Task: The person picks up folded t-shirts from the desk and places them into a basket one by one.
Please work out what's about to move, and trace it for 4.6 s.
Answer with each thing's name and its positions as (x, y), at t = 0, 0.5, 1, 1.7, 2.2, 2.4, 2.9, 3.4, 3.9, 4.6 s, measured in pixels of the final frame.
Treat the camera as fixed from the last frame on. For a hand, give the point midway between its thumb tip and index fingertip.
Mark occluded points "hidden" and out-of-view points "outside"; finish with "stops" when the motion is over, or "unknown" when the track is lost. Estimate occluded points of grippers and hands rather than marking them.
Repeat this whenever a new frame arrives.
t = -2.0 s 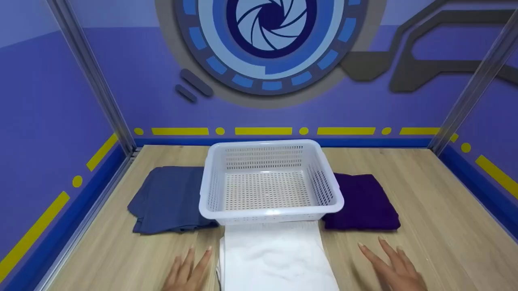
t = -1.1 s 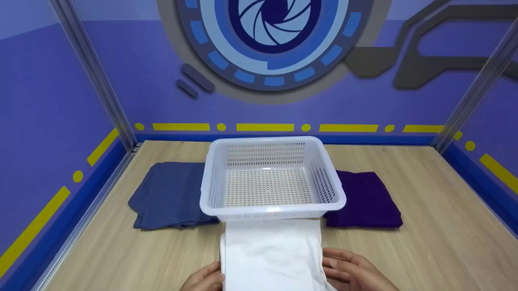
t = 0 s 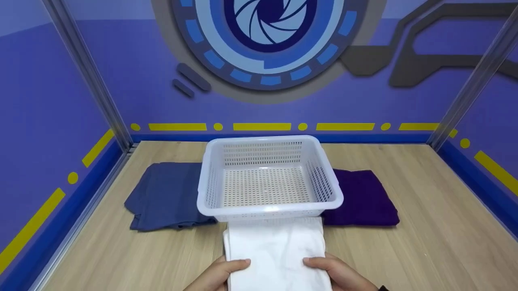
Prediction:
white folded t-shirt: (276, 255) (276, 262) (277, 257) (277, 215) (269, 177) (267, 170) (266, 173) (266, 181) stops
left hand: (253, 256) (249, 261) (244, 253) (240, 199) (234, 168) (235, 166) (234, 170) (232, 180) (230, 182) (239, 185)
right hand: (305, 260) (310, 268) (316, 260) (311, 206) (302, 174) (300, 168) (297, 170) (293, 177) (295, 180) (302, 177)

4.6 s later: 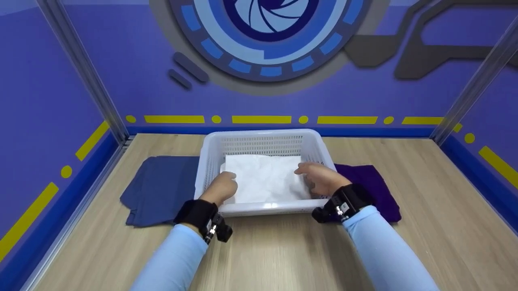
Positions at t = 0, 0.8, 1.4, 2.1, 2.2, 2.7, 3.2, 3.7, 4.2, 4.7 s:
blue folded t-shirt: (163, 189) (163, 189) (163, 189) (167, 190) (166, 192) (162, 203) (161, 225) (158, 247) (158, 260) (177, 266)
left hand: (237, 180) (215, 170) (183, 170) (198, 188) (198, 189) (196, 199) (196, 220) (195, 243) (197, 263) (215, 274)
right hand: (302, 172) (323, 160) (330, 163) (330, 168) stops

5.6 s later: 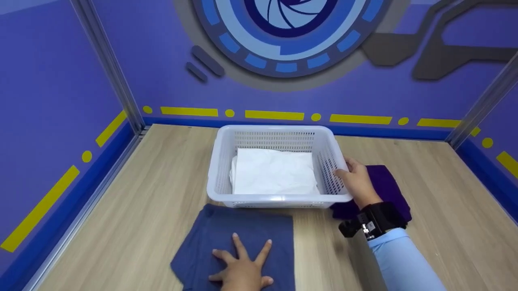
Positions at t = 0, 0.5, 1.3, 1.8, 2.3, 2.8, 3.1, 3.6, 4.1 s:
blue folded t-shirt: (239, 252) (260, 252) (279, 250) (281, 249) (281, 249) (283, 249) (285, 250) (289, 250) (291, 251)
left hand: (276, 261) (298, 259) (320, 255) (290, 248) (257, 251) (246, 241) (259, 248) (266, 247) (265, 244)
right hand: (340, 165) (341, 166) (341, 166) (345, 165) (354, 205) (334, 239) (323, 248) (317, 253) (325, 246)

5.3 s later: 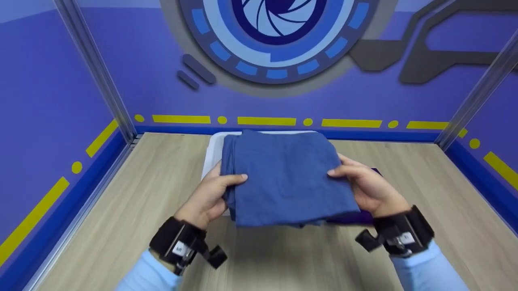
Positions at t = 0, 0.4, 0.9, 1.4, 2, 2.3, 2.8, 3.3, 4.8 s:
blue folded t-shirt: (286, 178) (275, 166) (270, 168) (268, 173) stops
purple folded t-shirt: (354, 217) (354, 217) (354, 217) (354, 217) (354, 217) (354, 217) (354, 217) (354, 217) (365, 213)
left hand: (246, 168) (243, 159) (239, 166) (234, 172) (242, 182) (240, 179) (234, 163) (211, 169) (211, 169)
right hand: (325, 164) (310, 156) (302, 162) (307, 169) (304, 180) (304, 178) (301, 167) (324, 158) (345, 213)

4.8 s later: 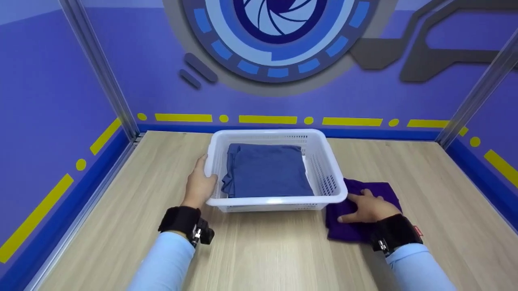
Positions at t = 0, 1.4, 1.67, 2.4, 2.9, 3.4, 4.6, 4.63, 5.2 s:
purple folded t-shirt: (365, 209) (333, 253) (316, 254) (281, 254) (279, 251) (277, 250) (280, 254) stops
left hand: (213, 166) (213, 166) (214, 166) (214, 166) (213, 164) (230, 201) (251, 244) (253, 244) (262, 242)
right hand: (345, 209) (309, 259) (293, 261) (257, 264) (252, 256) (257, 250) (314, 240) (312, 241) (303, 245)

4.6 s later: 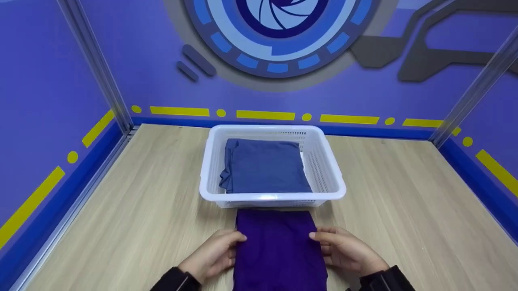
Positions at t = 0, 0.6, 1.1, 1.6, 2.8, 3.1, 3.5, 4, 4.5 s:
purple folded t-shirt: (278, 250) (277, 250) (280, 250) (287, 226) (269, 162) (268, 166) stops
left hand: (251, 239) (260, 238) (255, 238) (253, 217) (244, 162) (241, 168) (239, 172) (239, 172) (240, 166)
right hand: (310, 237) (301, 241) (310, 239) (326, 211) (299, 157) (297, 164) (295, 171) (295, 177) (300, 174)

